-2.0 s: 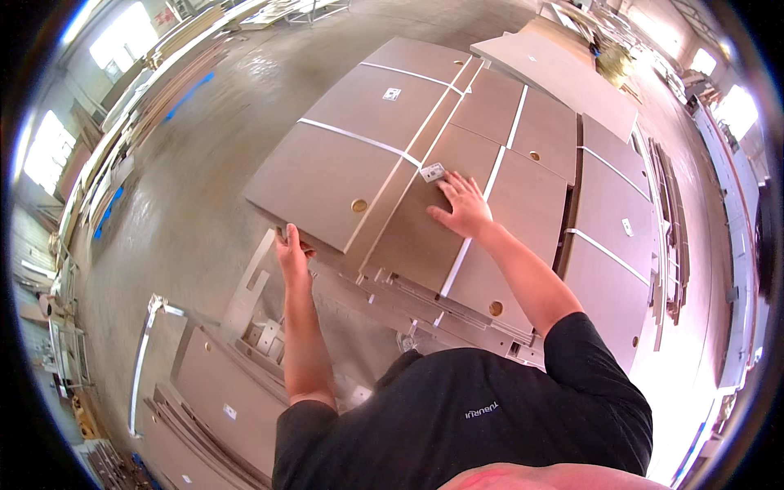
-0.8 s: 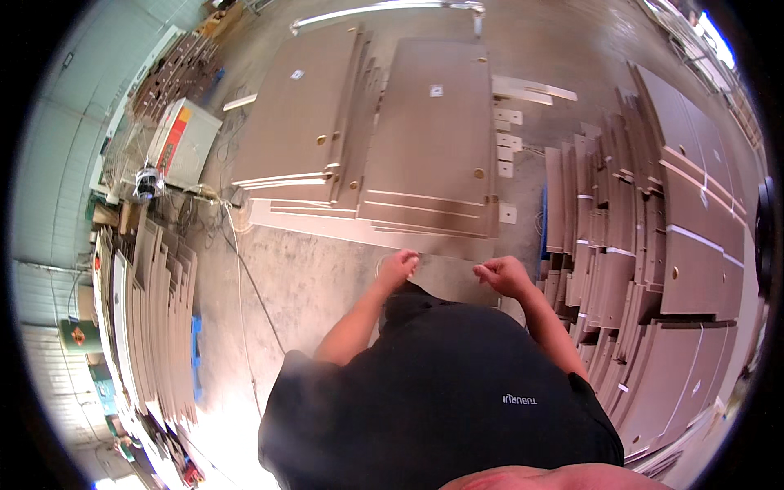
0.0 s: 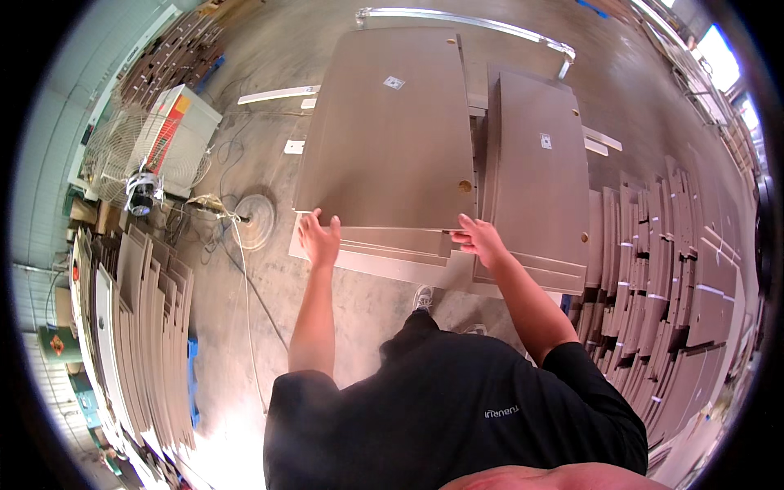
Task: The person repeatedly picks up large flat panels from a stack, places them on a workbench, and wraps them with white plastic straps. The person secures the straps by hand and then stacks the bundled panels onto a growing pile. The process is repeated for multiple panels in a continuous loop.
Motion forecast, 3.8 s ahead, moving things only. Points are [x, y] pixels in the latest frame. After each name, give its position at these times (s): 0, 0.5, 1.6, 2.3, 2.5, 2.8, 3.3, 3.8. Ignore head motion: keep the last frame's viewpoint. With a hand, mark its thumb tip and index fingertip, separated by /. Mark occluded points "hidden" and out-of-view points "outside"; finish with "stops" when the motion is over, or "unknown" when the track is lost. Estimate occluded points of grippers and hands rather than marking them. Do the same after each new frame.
brown panel with label and hinge holes: [390, 129] [486, 136] [378, 275] [458, 445] [421, 474] outside [419, 489] [419, 489]
brown panel with label and hinge holes: hidden [377, 140] [377, 140] [377, 140] [377, 140] [377, 140] [377, 140] [365, 163]
left hand: [335, 220]/[319, 212] [445, 326]/[455, 302] [310, 314]/[317, 312] [429, 363]/[423, 356] [435, 407]/[432, 395] [425, 437]/[434, 425] [391, 365]/[391, 360] [308, 201]/[319, 210]
right hand: [463, 215]/[460, 225] [595, 231]/[599, 219] [428, 380]/[444, 369] [360, 445]/[361, 444] [337, 447]/[337, 443] [339, 462]/[335, 450] [368, 462]/[365, 458] [421, 410]/[418, 408]

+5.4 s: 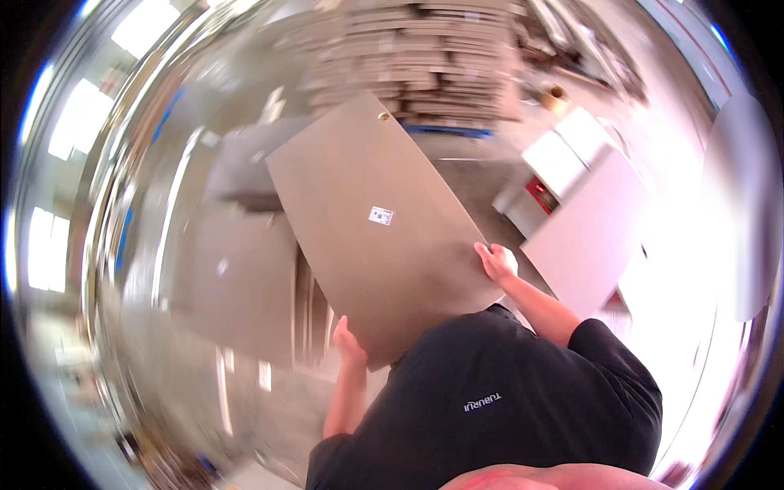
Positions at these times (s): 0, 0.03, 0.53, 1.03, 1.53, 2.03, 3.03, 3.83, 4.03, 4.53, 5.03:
brown panel with label and hinge holes: [382, 227] [397, 220] [583, 247] [619, 230] [609, 229] [597, 243] stops
white plastic strap: hidden hidden hidden [565, 147] [565, 147] [565, 147] [570, 115] [625, 198] [633, 204] [646, 194] [642, 185]
left hand: [343, 318]/[354, 313] [348, 309]/[358, 305] [477, 234]/[470, 240] [533, 231]/[527, 221] [533, 243]/[521, 239] [524, 263]/[516, 261] [567, 103]/[567, 99] [578, 105]/[580, 103] [576, 98]/[574, 95] [596, 95]/[595, 92] [599, 110]/[597, 105]
right hand: [477, 246]/[488, 260] [488, 250]/[497, 265] [563, 330]/[552, 343] [594, 305]/[593, 315] [582, 315]/[571, 323] [578, 333]/[568, 338] [620, 235]/[625, 231] [652, 299]/[650, 304] [662, 305]/[659, 310] [662, 274]/[658, 276] [643, 260]/[639, 264]

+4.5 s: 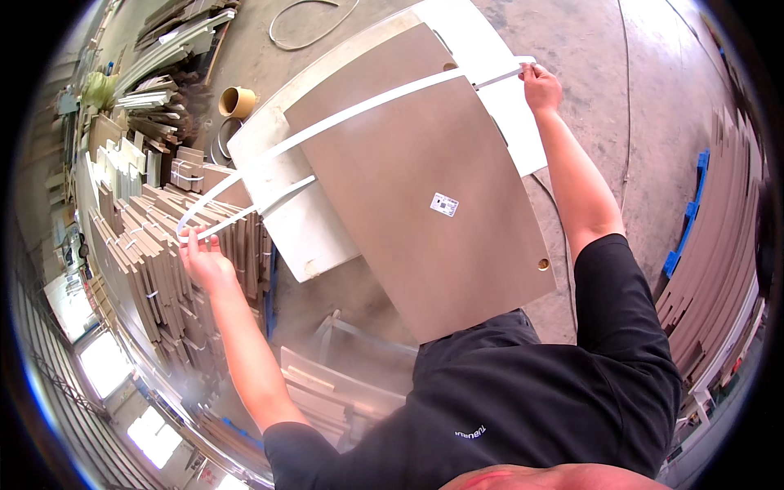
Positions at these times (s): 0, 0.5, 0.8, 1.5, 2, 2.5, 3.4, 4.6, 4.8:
brown panel with label and hinge holes: [424, 194] [424, 194] [421, 194] [430, 194] [426, 190] [429, 187] [424, 197] [373, 103] [373, 103]
white plastic strap: [361, 108] [343, 98] [386, 124] [388, 125] [386, 118] [392, 110] [381, 119] [335, 37] [335, 37]
left hand: [191, 234]/[188, 231] [212, 235]/[206, 232] [249, 226]/[240, 222] [422, 316]/[411, 311] [429, 315]/[420, 309] [432, 310]/[427, 304] [415, 324]/[413, 320] [278, 218]/[288, 224] [274, 211]/[279, 215]
right hand: [523, 63]/[522, 67] [484, 88]/[489, 89] [518, 168]/[521, 161] [539, 264]/[547, 262] [544, 250]/[540, 257] [547, 245]/[540, 249] [541, 267]/[535, 265] [484, 214]/[490, 219] [458, 213]/[466, 214]

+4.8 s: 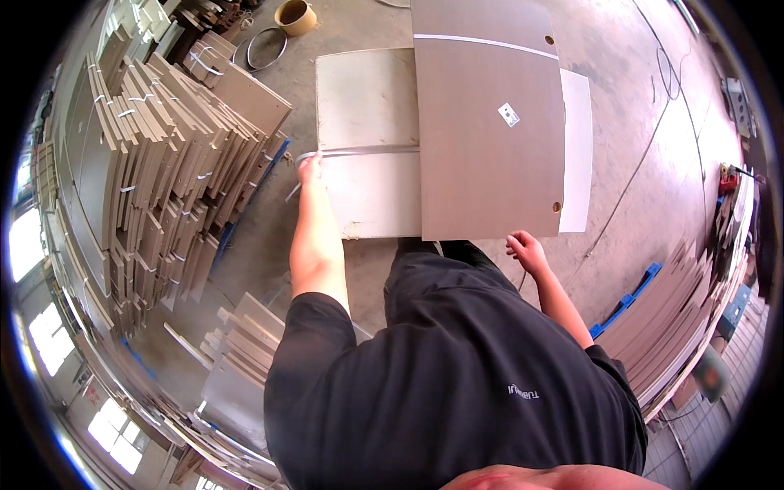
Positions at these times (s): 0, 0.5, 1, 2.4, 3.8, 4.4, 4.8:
white plastic strap: [486, 42] [486, 42] [486, 42] [496, 42] [493, 41] [487, 40] [501, 55]
white plastic strap: [343, 151] [475, 48] [501, 177] [540, 153] [512, 170] [514, 163] [505, 190]
left hand: [314, 151]/[315, 157] [421, 166]/[438, 154] [333, 175]/[325, 165] [441, 207]/[432, 187] [408, 278]/[406, 275] [408, 291]/[407, 288] [435, 240]/[437, 242]
right hand: [510, 238]/[510, 239] [479, 183]/[477, 167] [583, 191]/[581, 190] [548, 201]/[545, 204] [545, 194]/[535, 199] [544, 193]/[542, 201] [523, 219]/[521, 223]

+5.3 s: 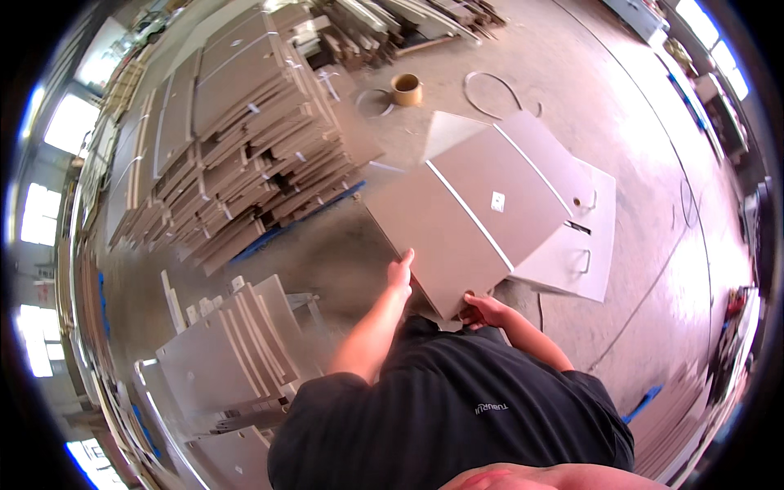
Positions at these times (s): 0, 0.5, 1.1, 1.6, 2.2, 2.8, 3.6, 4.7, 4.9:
brown panel with label and hinge holes: [480, 208] [382, 232] [298, 166] [199, 105] [178, 74] [179, 69] [176, 64] [170, 85] [170, 85]
white plastic strap: [534, 168] [453, 198] [395, 117] [268, 52] [216, 50] [215, 44] [210, 39] hidden hidden
white plastic strap: [470, 214] [344, 240] [246, 160] [177, 124] [161, 93] [165, 89] [172, 80] hidden hidden
left hand: [408, 250]/[411, 254] [278, 265]/[290, 272] [196, 236]/[209, 232] [141, 180]/[149, 176] [169, 136]/[160, 129] [168, 127]/[159, 119] [173, 104]/[162, 100] [237, 206]/[243, 205] [264, 271]/[269, 271]
right hand: [467, 295]/[461, 307] [499, 247]/[488, 260] [457, 182]/[446, 184] [344, 94]/[340, 97] [271, 52]/[282, 62] [276, 32]/[278, 37] [224, 85]/[230, 82] [223, 92]/[228, 87] [227, 91]/[230, 84]

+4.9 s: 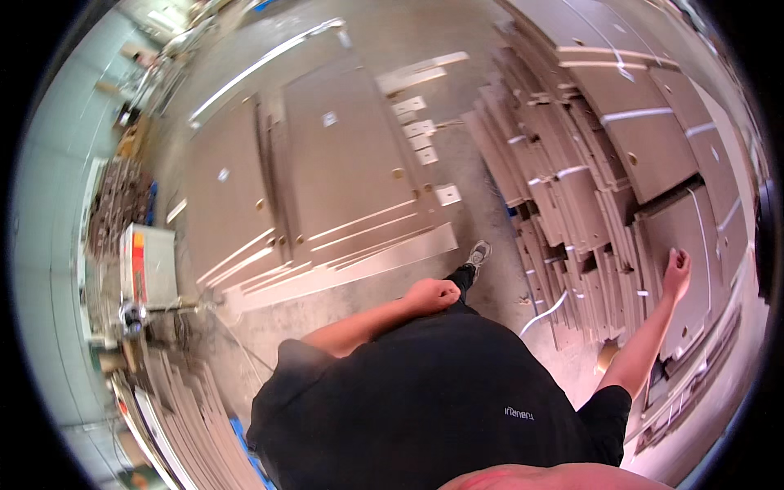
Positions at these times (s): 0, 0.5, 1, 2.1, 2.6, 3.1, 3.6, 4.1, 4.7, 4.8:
brown panel with label and hinge holes: [227, 190] [227, 190] [227, 190] [215, 222] [157, 271] [208, 276] [261, 278] [381, 417] [401, 471] [408, 468]
left hand: [457, 298]/[457, 296] [383, 323]/[385, 317] [233, 289]/[228, 281] [233, 316]/[221, 299] [116, 330]/[119, 312] [208, 342]/[218, 340] [221, 325]/[229, 324] [312, 353]/[311, 354] [328, 392]/[333, 387] [313, 385]/[315, 380]
right hand: [675, 247]/[680, 246] [585, 269]/[582, 264] [297, 257]/[306, 248] [256, 294]/[262, 289] [221, 287]/[243, 280] [252, 276]/[273, 281] [313, 352]/[328, 360] [342, 462]/[339, 455] [342, 472]/[342, 460] [348, 472]/[348, 460]

